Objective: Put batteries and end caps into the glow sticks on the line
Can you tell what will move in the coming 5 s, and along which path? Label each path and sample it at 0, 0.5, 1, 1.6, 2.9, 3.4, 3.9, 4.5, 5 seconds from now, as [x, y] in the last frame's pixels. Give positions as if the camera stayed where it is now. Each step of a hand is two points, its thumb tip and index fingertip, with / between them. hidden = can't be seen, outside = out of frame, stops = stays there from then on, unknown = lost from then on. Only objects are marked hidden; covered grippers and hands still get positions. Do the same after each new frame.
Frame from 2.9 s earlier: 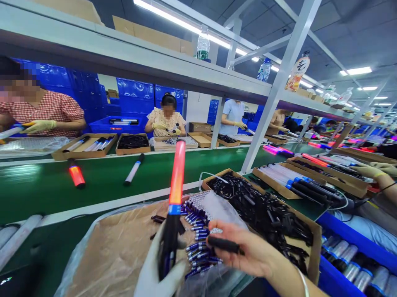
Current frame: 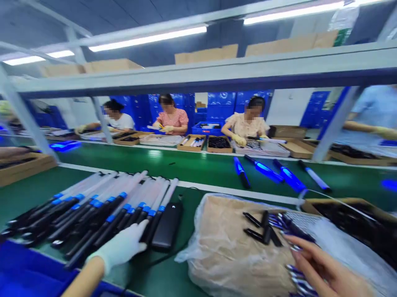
glow stick with black handle: [152, 213] [179, 209] [216, 204] [248, 214] [246, 216] hidden hidden [256, 222] [260, 224]
blue and silver battery: hidden hidden hidden hidden [282, 254] [279, 255] [292, 259] hidden hidden
right hand: [301, 258]/[294, 242] [282, 234]/[272, 235] [309, 276]/[295, 266] [285, 259]/[276, 256] [262, 272]/[248, 268] [282, 250]/[274, 247] [294, 270]/[278, 252] [285, 245]/[279, 250] [301, 255]/[283, 241]

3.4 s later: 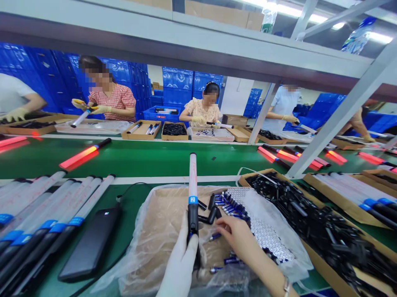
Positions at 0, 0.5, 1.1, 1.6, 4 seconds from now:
glow stick with black handle: hidden hidden [197, 212] [200, 213] [204, 208]
blue and silver battery: [216, 236] [225, 237] hidden hidden hidden
right hand: [220, 229]/[214, 228] [226, 245]/[216, 233] [219, 227]/[215, 232] [233, 229]/[221, 221] [236, 226]/[230, 213]

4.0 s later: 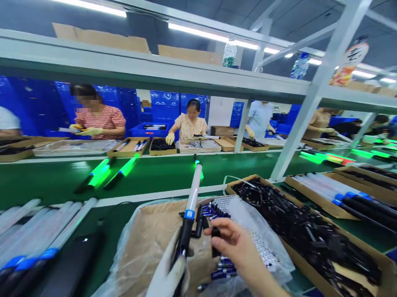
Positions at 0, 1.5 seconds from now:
black plastic battery cap: [216, 242] [182, 263]
left hand: [187, 253]/[183, 235] [175, 255]/[185, 248]
right hand: [215, 235]/[212, 222] [187, 257]/[184, 249]

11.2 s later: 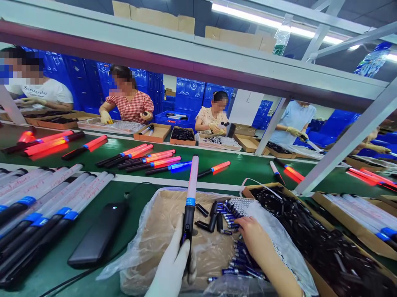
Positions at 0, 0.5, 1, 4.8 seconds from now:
blue and silver battery: hidden [203, 243] [193, 250] hidden
right hand: [242, 226]/[234, 226] [210, 238]/[202, 234] [198, 242]/[194, 237] [313, 222]/[301, 219]

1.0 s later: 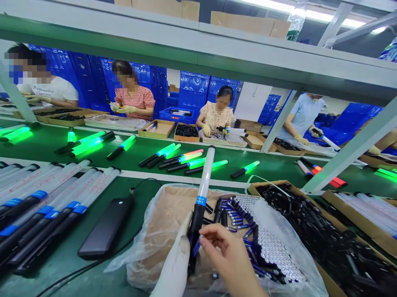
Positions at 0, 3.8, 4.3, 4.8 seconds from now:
glow stick with black handle: [200, 207] hidden hidden [213, 208]
right hand: [203, 238]/[199, 234] [323, 222]/[310, 217] [328, 221]/[320, 216] [218, 258]/[209, 250]

